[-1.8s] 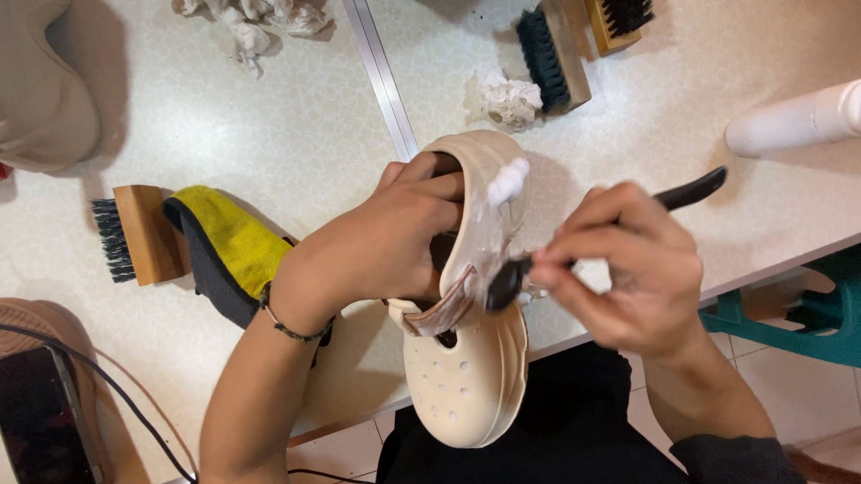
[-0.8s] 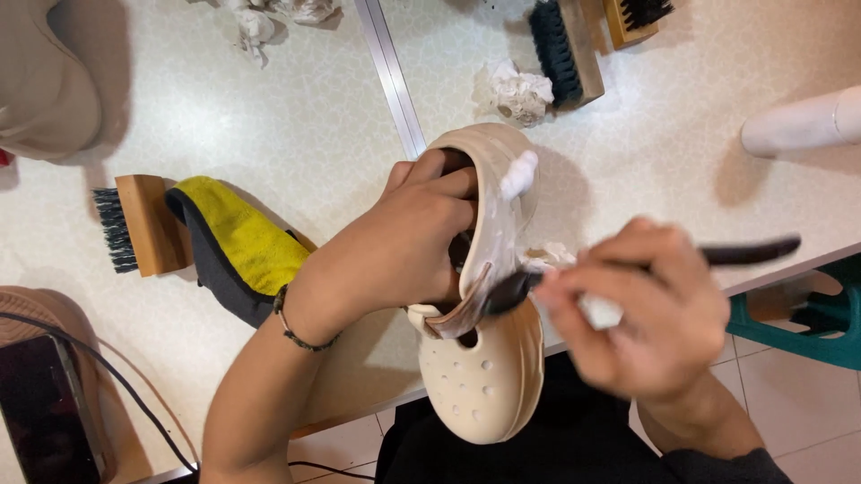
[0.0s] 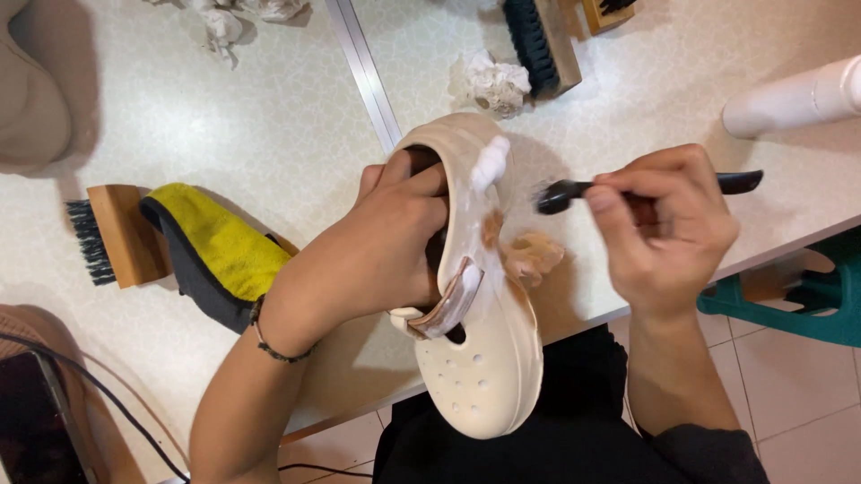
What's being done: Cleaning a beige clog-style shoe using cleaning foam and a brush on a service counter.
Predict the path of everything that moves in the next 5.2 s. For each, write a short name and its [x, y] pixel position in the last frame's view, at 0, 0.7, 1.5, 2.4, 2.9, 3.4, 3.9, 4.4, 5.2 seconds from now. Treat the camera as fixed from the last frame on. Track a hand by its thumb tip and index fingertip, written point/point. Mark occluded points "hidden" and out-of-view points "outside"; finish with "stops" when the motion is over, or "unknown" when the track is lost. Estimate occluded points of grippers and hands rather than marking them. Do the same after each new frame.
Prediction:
beige clog shoe: [474, 276] [453, 249] [422, 278] [458, 280] [464, 283] [458, 285] [455, 283] [453, 285] [466, 283]
black long-handled detail brush: [648, 188] [648, 162] [638, 218] [636, 155] [624, 174] [575, 246] [562, 278] [555, 279] [576, 292]
left hand: [476, 274]/[485, 238] [444, 271]/[451, 215] [439, 249]/[446, 237] [453, 245]/[438, 237] [434, 244]/[436, 241] [444, 243]/[435, 241] [449, 252]/[451, 239] [454, 255]/[450, 237] [449, 237]/[446, 239]
right hand: [592, 182]/[605, 182] [641, 161]/[636, 143] [586, 228]/[600, 216] [593, 138]/[587, 135] [579, 161]/[577, 148] [527, 252]/[533, 231] [518, 303]/[521, 286] [503, 313]/[504, 306] [504, 312]/[512, 303]

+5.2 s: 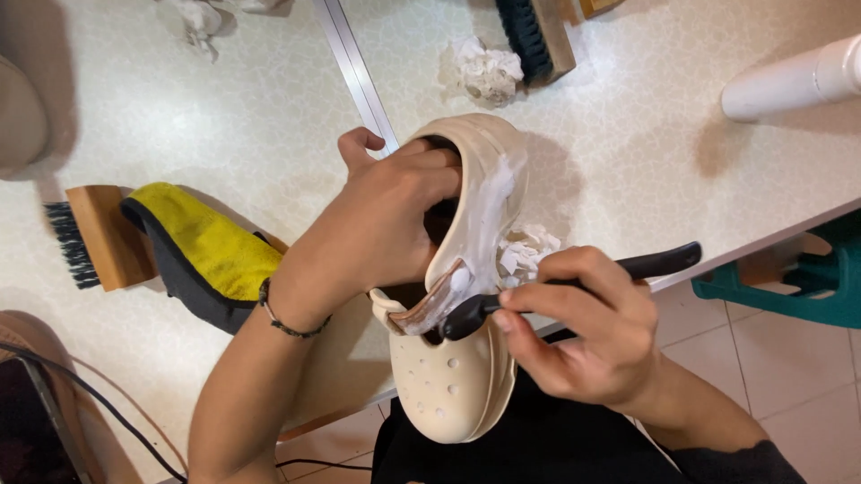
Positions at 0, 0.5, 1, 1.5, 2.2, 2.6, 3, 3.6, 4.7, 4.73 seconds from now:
beige clog shoe: [460, 278] [462, 278] [458, 275] [445, 289] [447, 291] [466, 292] [456, 301] stops
black long-handled detail brush: [572, 285] [587, 268] [594, 249] [569, 274] [599, 205] [599, 227] [611, 189] [618, 212] [575, 222] [581, 199]
left hand: [441, 231]/[438, 233] [453, 233]/[437, 236] [447, 233]/[438, 231] [453, 252]/[445, 243] [453, 235]/[439, 244] [464, 234]/[459, 236] [432, 236]/[442, 242] [448, 241]/[452, 246] [472, 237]/[444, 250] [452, 237]/[440, 248]
right hand: [499, 307]/[507, 297] [521, 290]/[528, 283] [541, 265]/[548, 255] [508, 302]/[509, 294] [519, 236]/[533, 226] [538, 253]/[549, 229] [534, 209]/[539, 221] [529, 252]/[541, 235] [500, 260]/[512, 249] [512, 238]/[525, 227]

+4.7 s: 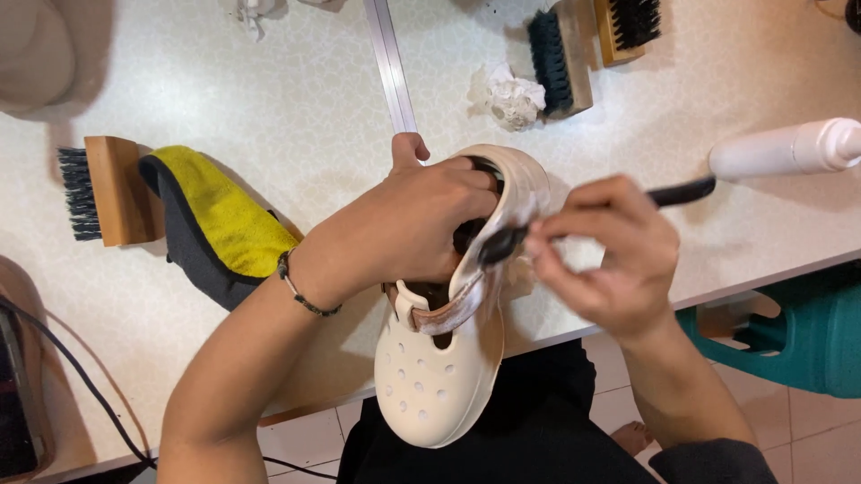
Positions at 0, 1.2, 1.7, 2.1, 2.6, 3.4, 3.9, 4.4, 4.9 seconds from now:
beige clog shoe: [457, 296] [460, 295] [472, 292] [475, 290] [490, 269] [482, 275] stops
black long-handled detail brush: [595, 216] [628, 233] [605, 263] [624, 235] [679, 226] [630, 180] [630, 171] [617, 185] [611, 181]
left hand: [465, 238]/[452, 246] [506, 267]/[463, 247] [432, 217]/[462, 233] [462, 224]/[493, 230] [454, 217]/[513, 211] [434, 225]/[472, 238] [427, 225]/[464, 235] [434, 222]/[457, 242] [428, 218]/[472, 226]
right hand: [526, 243]/[539, 235] [546, 259]/[551, 250] [517, 293]/[523, 285] [524, 270]/[534, 262] [583, 242]/[583, 255] [543, 224]/[541, 223] [549, 212]/[548, 215] [545, 231]/[548, 229] [544, 230]/[547, 216]

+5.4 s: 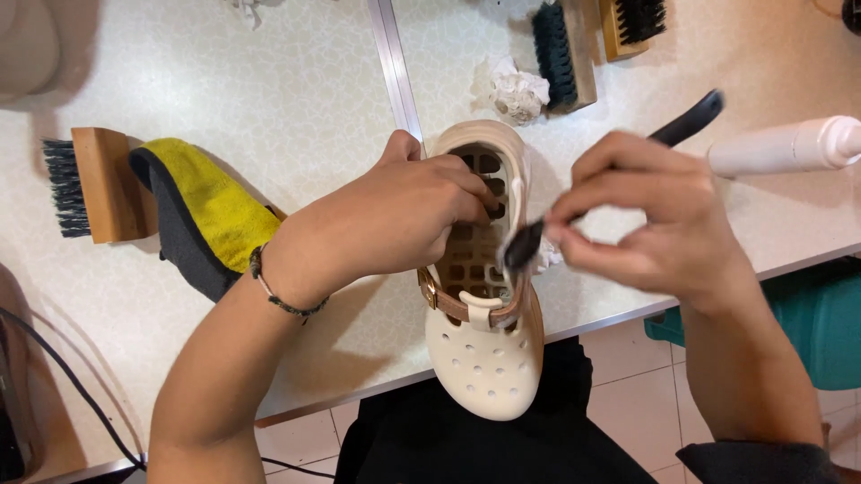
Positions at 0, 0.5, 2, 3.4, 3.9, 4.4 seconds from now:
beige clog shoe: [483, 272] [483, 272] [453, 275] stops
black long-handled detail brush: [612, 179] [622, 177] [567, 220] [595, 168] [594, 198] [587, 201]
left hand: [429, 217]/[474, 230] [432, 219]/[461, 240] [426, 231]/[429, 230] [446, 236]/[451, 239] [452, 239]/[441, 232] [452, 238]/[440, 229]
right hand: [547, 224]/[552, 211] [551, 219]/[552, 212] [507, 246]/[519, 229] [535, 187]/[538, 175] [544, 198]/[552, 195] [535, 213]/[543, 206]

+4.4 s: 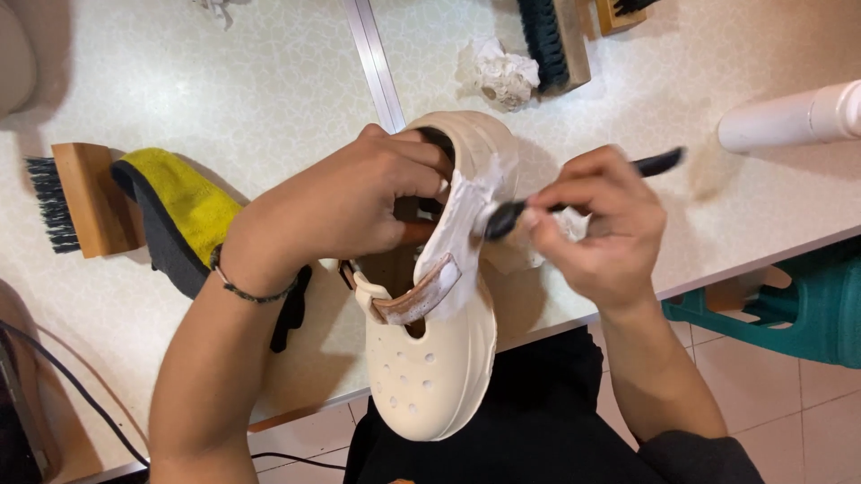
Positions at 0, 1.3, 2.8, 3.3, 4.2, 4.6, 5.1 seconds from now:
black long-handled detail brush: [581, 191] [581, 237] [596, 224] [592, 227] [612, 210] [577, 223] [583, 222]
left hand: [441, 236]/[427, 228] [438, 237]/[424, 228] [433, 225]/[440, 226] [443, 228]/[438, 226] [378, 213]/[398, 235] [392, 214]/[392, 239] [401, 220]/[401, 241]
right hand: [526, 206]/[535, 198] [527, 243]/[534, 226] [534, 227]/[542, 213] [531, 233]/[539, 219] [552, 205]/[556, 197] [519, 233]/[522, 221] [528, 228]/[534, 218]

